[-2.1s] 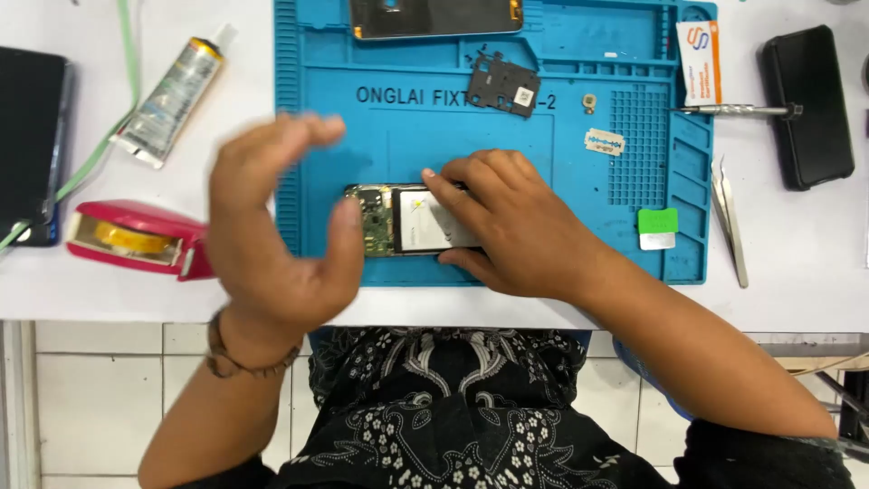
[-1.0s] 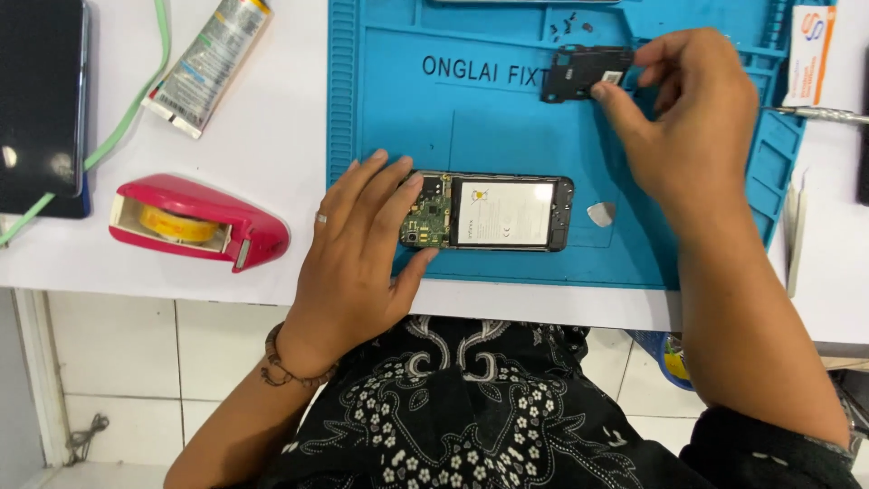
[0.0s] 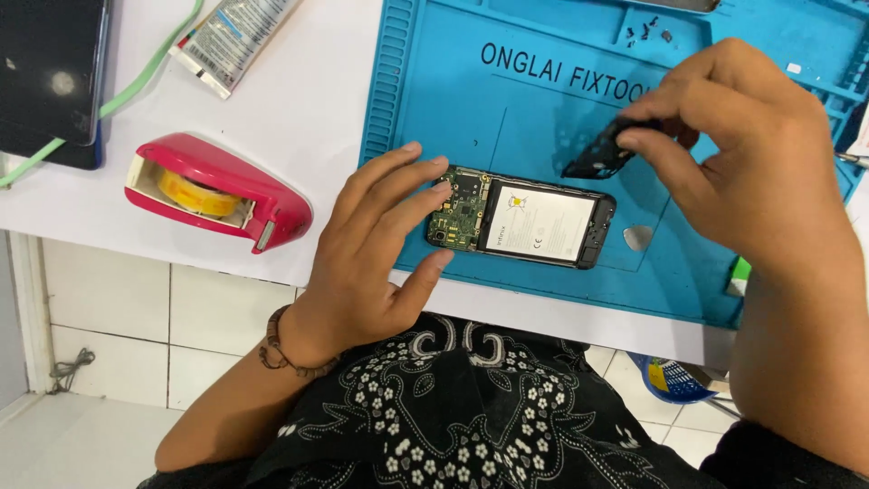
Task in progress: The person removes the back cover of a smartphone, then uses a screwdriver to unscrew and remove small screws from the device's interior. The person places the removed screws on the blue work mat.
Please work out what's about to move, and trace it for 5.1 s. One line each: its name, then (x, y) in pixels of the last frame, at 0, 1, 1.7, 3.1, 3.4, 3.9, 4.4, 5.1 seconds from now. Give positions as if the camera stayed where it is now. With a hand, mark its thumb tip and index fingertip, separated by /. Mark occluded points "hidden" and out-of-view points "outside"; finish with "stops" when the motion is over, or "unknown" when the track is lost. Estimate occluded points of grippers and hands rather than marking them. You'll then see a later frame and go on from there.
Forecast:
black plastic cover plate with QR sticker: (606, 149) (454, 230) (436, 219) (432, 211) (436, 213) (442, 213) stops
left hand: (446, 248)/(451, 191) (424, 228)/(427, 198) (416, 235)/(418, 242) (433, 257)/(428, 248) (442, 237)/(444, 218) (455, 244)/(452, 222) (406, 197)/(388, 227) (462, 241)/(441, 205)
right hand: (630, 127)/(630, 111) (489, 197)/(480, 164) (468, 200)/(450, 175) (467, 190)/(458, 172) (465, 190)/(456, 172) (464, 189)/(455, 171) (466, 191)/(457, 174) (471, 189)/(457, 146)

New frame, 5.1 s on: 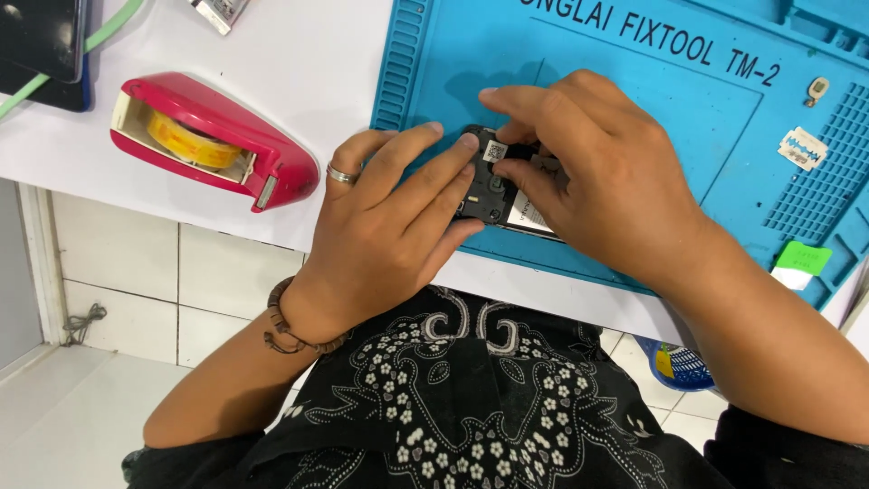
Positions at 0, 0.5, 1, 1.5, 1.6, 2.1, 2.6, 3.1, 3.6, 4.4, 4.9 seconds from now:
opened black smartphone with white battery: (527, 202) (530, 193) (534, 193) (562, 204) (567, 203) (599, 220) (599, 217) (590, 223) (599, 210) (590, 194) (592, 215)
black plastic cover plate with QR sticker: (483, 177) (492, 177) (493, 181) (507, 194) (513, 197) (531, 217) (541, 213) (544, 209) (554, 183) (554, 155) (584, 188)
left hand: (489, 212)/(469, 170) (499, 214)/(472, 173) (498, 219)/(480, 168) (513, 188)/(516, 169) (517, 193)/(521, 169) (550, 227)/(564, 196) (549, 212)/(571, 181) (556, 188)/(576, 163) (553, 216)/(564, 170) (528, 197)/(540, 156) (553, 216)/(571, 187)
right hand: (502, 154)/(493, 102) (500, 212)/(513, 131) (498, 236)/(527, 145) (522, 251)/(564, 159) (529, 258)/(597, 155) (590, 204)/(597, 193) (594, 199)/(597, 192) (585, 195)/(592, 189) (606, 167)/(609, 173) (613, 155)/(605, 164) (626, 168)/(617, 169)

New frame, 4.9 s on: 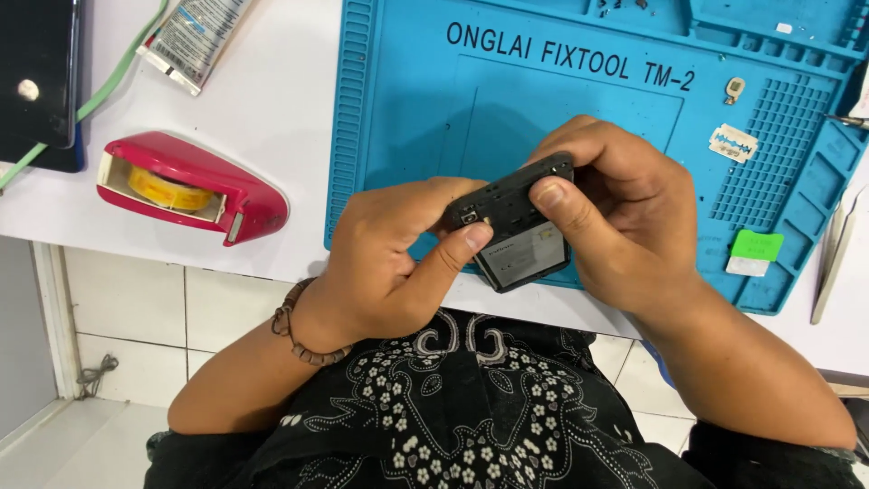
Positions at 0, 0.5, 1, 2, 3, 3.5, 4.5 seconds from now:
opened black smartphone with white battery: (515, 225) (509, 216) (470, 206) (481, 203) (479, 196) (481, 180) (514, 182)
black plastic cover plate with QR sticker: (509, 202) (495, 181) (464, 152) (480, 155) (474, 151) (459, 133) (457, 168)
small silver phone component: (733, 90) (733, 90) (733, 92) hidden (534, 166) (622, 114) (630, 114)
left hand: (480, 229)/(500, 202) (497, 206)/(480, 188) (460, 170)/(457, 138) (467, 166)/(474, 124) (463, 170)/(475, 109) (454, 157)/(451, 100) (472, 221)/(466, 166)
right hand: (543, 181)/(539, 183) (533, 175)/(538, 174) (738, 97)/(748, 76) (567, 179)/(568, 170) (552, 169)/(561, 189) (657, 109)/(633, 117) (522, 235)/(534, 169)

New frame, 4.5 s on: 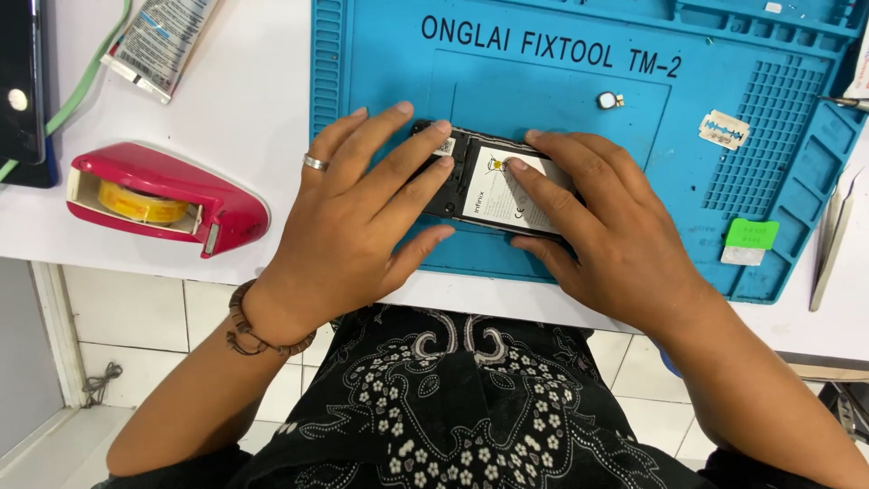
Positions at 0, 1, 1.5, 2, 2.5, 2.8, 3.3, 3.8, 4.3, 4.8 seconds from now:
silver precision screwdriver: (851, 103) (851, 103) (843, 65) (833, 21) outside (785, 14) (738, 73) (701, 119) (655, 149) (654, 143)
tiny black screw: hidden hidden hidden hidden hidden hidden hidden (523, 108) (490, 136) (491, 132)
left hand: (457, 222)/(447, 166) (457, 212)/(452, 171) (456, 220)/(456, 166) (455, 216)/(455, 161) (454, 210)/(459, 159) (454, 212)/(455, 161) (445, 215)/(447, 170) (462, 177)/(450, 127) (473, 142)/(476, 153) (463, 126)/(466, 136)

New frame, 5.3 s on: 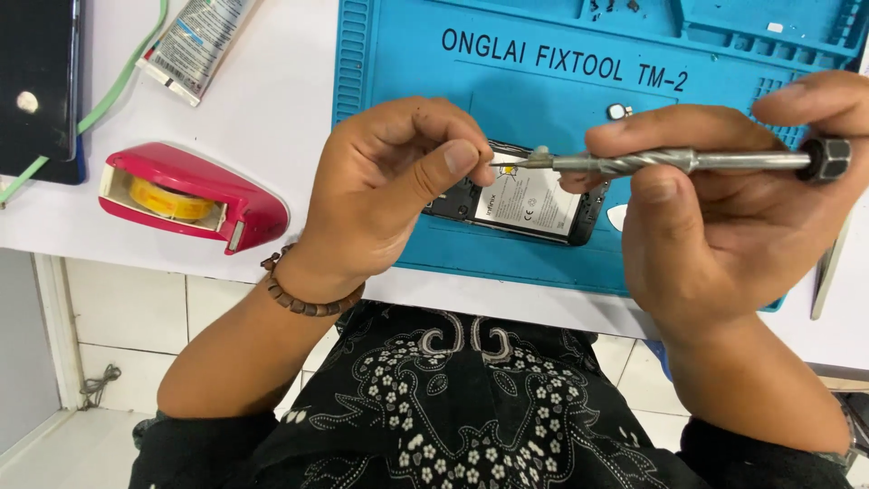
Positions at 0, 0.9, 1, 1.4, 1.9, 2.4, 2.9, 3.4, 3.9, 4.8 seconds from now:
silver precision screwdriver: (679, 160) (672, 166) (677, 152) (658, 138) (592, 115) (563, 109) (550, 115) (593, 117) (564, 117) (520, 138)
tiny black screw: hidden hidden hidden (515, 152) (491, 139) (480, 138) (478, 140) (500, 140) (486, 140) hidden
left hand: (471, 148)/(478, 160) (490, 162)/(494, 169) (493, 159)/(500, 158) (436, 105)/(440, 113) (408, 108)/(404, 94) (462, 199)/(465, 165) (448, 194)/(473, 165) (452, 189)/(473, 167) (459, 190)/(472, 161) (444, 191)/(469, 164)
right hand: (665, 158)/(763, 111) (632, 156)/(761, 144) (638, 139)/(755, 133) (630, 125)/(734, 105) (558, 108)/(631, 58) (524, 110)/(580, 49) (520, 108)/(563, 59) (555, 122)/(624, 58) (525, 110)/(580, 56) (474, 134)/(527, 121)

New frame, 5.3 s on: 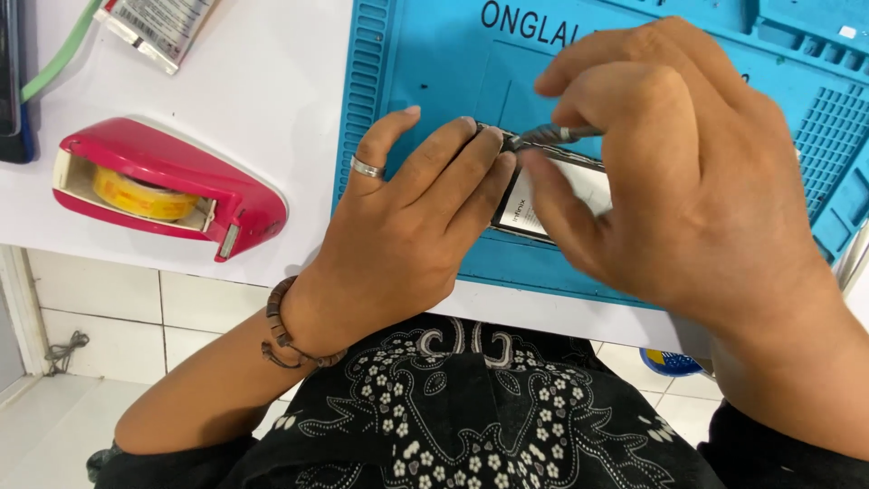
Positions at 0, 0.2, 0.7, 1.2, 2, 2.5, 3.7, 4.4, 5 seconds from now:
silver precision screwdriver: (559, 134) (567, 133) (566, 140) (590, 118) (507, 27) (649, 105) (648, 197) (567, 223) (527, 234)
left hand: (471, 193)/(502, 162) (470, 193)/(503, 162) (477, 194)/(504, 161) (476, 199)/(502, 162) (487, 214)/(464, 176) (456, 191)/(451, 144) (463, 227)/(467, 192) (468, 230)/(474, 225) (480, 249)/(488, 229)
right hand: (520, 144)/(576, 112) (511, 137)/(601, 115) (540, 125)/(590, 116) (530, 133)/(598, 97) (464, 42)/outside (603, 103)/(716, 55) (601, 197)/(706, 178) (539, 222)/(575, 227) (497, 280)/(533, 257)

